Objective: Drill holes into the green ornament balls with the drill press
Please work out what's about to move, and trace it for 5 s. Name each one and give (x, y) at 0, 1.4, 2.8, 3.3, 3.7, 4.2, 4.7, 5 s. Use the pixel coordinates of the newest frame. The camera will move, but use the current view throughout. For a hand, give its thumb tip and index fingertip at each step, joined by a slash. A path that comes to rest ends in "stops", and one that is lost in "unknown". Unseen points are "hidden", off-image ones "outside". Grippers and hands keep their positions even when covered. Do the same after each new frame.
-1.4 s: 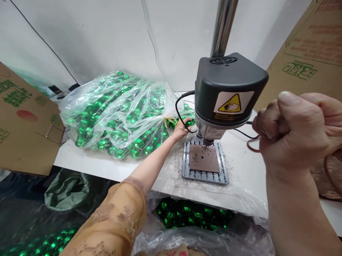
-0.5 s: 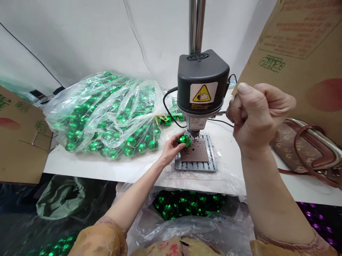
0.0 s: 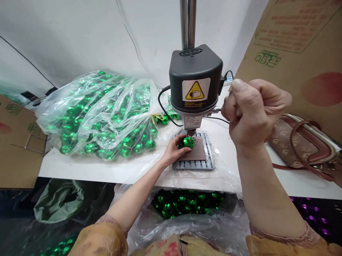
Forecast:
drill press feed lever: (227, 110) (225, 121) (225, 89) (225, 87) (225, 86) (225, 89) (226, 90) (226, 95)
green ornament ball: (188, 143) (191, 145) (188, 202) hidden hidden hidden hidden hidden
green ornament ball: hidden hidden hidden (162, 119) (167, 127) (186, 142) (190, 144) (191, 145)
left hand: (192, 148)/(187, 135) (197, 151)/(190, 139) (193, 210)/(192, 191) (167, 125)/(169, 120) (169, 125)/(167, 121) (187, 145)/(183, 136) (195, 150)/(189, 137) (196, 151)/(191, 138)
right hand: (233, 83)/(242, 116) (224, 125)/(240, 144) (220, 56)/(235, 68) unknown

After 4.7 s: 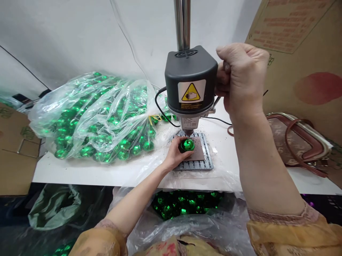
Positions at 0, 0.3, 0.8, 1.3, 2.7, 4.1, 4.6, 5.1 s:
drill press feed lever: (222, 91) (222, 96) (224, 102) (224, 103) (223, 116) (222, 110) (222, 109) (220, 109)
green ornament ball: hidden hidden hidden hidden hidden (154, 121) (154, 121) (162, 130)
left hand: (193, 151)/(187, 138) (194, 152)/(189, 138) (194, 152)/(189, 138) (195, 152)/(189, 138) (194, 152)/(189, 138) (192, 154)/(185, 142) (172, 157)/(174, 152) unknown
right hand: (218, 53)/(232, 68) (220, 57)/(233, 76) (224, 68)/(234, 96) (224, 66)/(232, 95) (225, 103)/(240, 131) (225, 86)/(239, 116) (228, 85)/(238, 115) (225, 88)/(235, 117)

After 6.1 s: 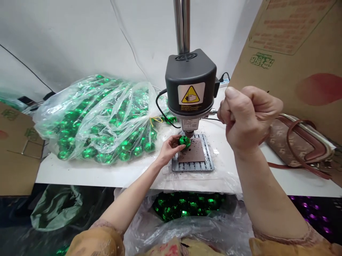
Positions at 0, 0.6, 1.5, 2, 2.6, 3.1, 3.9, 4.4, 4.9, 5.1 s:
drill press feed lever: (223, 112) (224, 112) (222, 120) (221, 124) (223, 109) (220, 109) (221, 112) (224, 111) stops
green ornament ball: (184, 142) (192, 146) (191, 145) (191, 145) (184, 175) hidden hidden hidden hidden hidden
green ornament ball: hidden hidden hidden hidden hidden hidden (169, 140) (186, 143) (190, 147) (190, 147)
left hand: (185, 145)/(182, 135) (194, 154)/(189, 140) (195, 152)/(189, 141) (195, 152)/(189, 141) (193, 183)/(187, 170) (168, 136)/(168, 137) (169, 139)/(164, 135) (188, 147)/(182, 138) (195, 154)/(189, 140) (195, 152)/(188, 141)
right hand: (228, 90)/(238, 120) (230, 91)/(240, 119) (225, 118)/(237, 140) (218, 132)/(236, 147) (225, 77)/(235, 106) (226, 79)/(235, 108) (227, 86)/(237, 114) (227, 84)/(238, 114) (226, 87)/(239, 115) (226, 88)/(238, 117)

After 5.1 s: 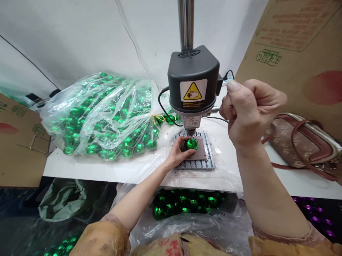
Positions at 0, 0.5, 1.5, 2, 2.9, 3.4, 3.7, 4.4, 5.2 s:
drill press feed lever: (226, 110) (224, 118) (224, 109) (223, 108) (222, 110) (224, 110) (225, 110) (223, 114) (223, 117)
green ornament ball: (191, 145) (192, 145) (190, 145) (176, 200) hidden hidden hidden hidden hidden
green ornament ball: hidden hidden hidden hidden (169, 134) (186, 141) (189, 144) stops
left hand: (196, 150)/(190, 139) (196, 150)/(189, 139) (195, 150)/(188, 140) (179, 194)/(180, 190) (167, 131)/(166, 129) (189, 145)/(184, 135) (193, 149)/(189, 137) (196, 150)/(190, 139) (196, 150)/(190, 139)
right hand: (228, 85)/(239, 115) (228, 114)/(241, 136) (226, 88)/(236, 115) (228, 79)/(238, 108) (229, 83)/(240, 112) (228, 84)/(240, 112) (229, 82)/(241, 113) (229, 102)/(244, 128) (221, 112)/(236, 134)

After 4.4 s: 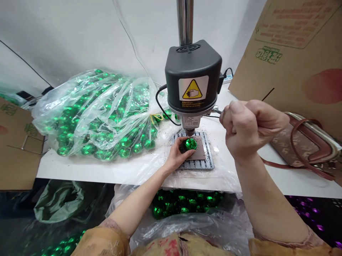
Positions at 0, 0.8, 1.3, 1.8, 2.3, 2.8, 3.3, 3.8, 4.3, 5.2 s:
drill press feed lever: (225, 114) (225, 117) (225, 101) (221, 103) (220, 100) (225, 102) (230, 102) (228, 111) (225, 117) (221, 123)
green ornament ball: (190, 144) (191, 145) (184, 160) hidden hidden hidden hidden hidden hidden hidden
green ornament ball: (176, 117) (176, 117) (176, 117) (176, 117) (173, 116) (173, 143) (189, 144) stops
left hand: (195, 150)/(189, 139) (195, 150)/(189, 139) (190, 170)/(187, 158) (161, 132)/(165, 129) (178, 115)/(176, 112) (174, 141)/(172, 135) (193, 149)/(188, 137) (195, 151)/(189, 138) stops
right hand: (232, 101)/(247, 129) (223, 112)/(238, 135) (227, 62)/(240, 89) (230, 63)/(239, 91) (228, 62)/(237, 91) (231, 60)/(239, 91) (233, 47)/(239, 91) (233, 86)/(243, 119) (232, 111)/(245, 136) (219, 133)/(237, 148)

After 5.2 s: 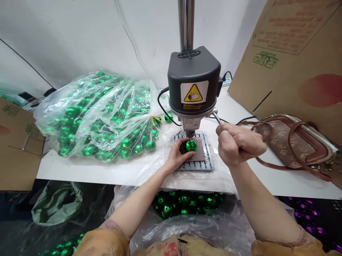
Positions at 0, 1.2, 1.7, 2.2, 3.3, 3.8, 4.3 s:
drill press feed lever: (221, 125) (223, 109) (225, 110) (227, 110) (228, 111) (224, 118) (223, 122)
green ornament ball: (168, 117) (170, 116) (164, 128) (182, 143) (191, 146) stops
left hand: (195, 153)/(189, 140) (175, 117)/(174, 114) (167, 126)/(164, 122) (182, 142)/(180, 135) (195, 152)/(189, 140) stops
right hand: (219, 134)/(236, 149) (232, 81)/(238, 112) (232, 84)/(239, 115) (232, 83)/(240, 115) (232, 86)/(242, 118) (231, 113)/(240, 136) (224, 125)/(239, 144)

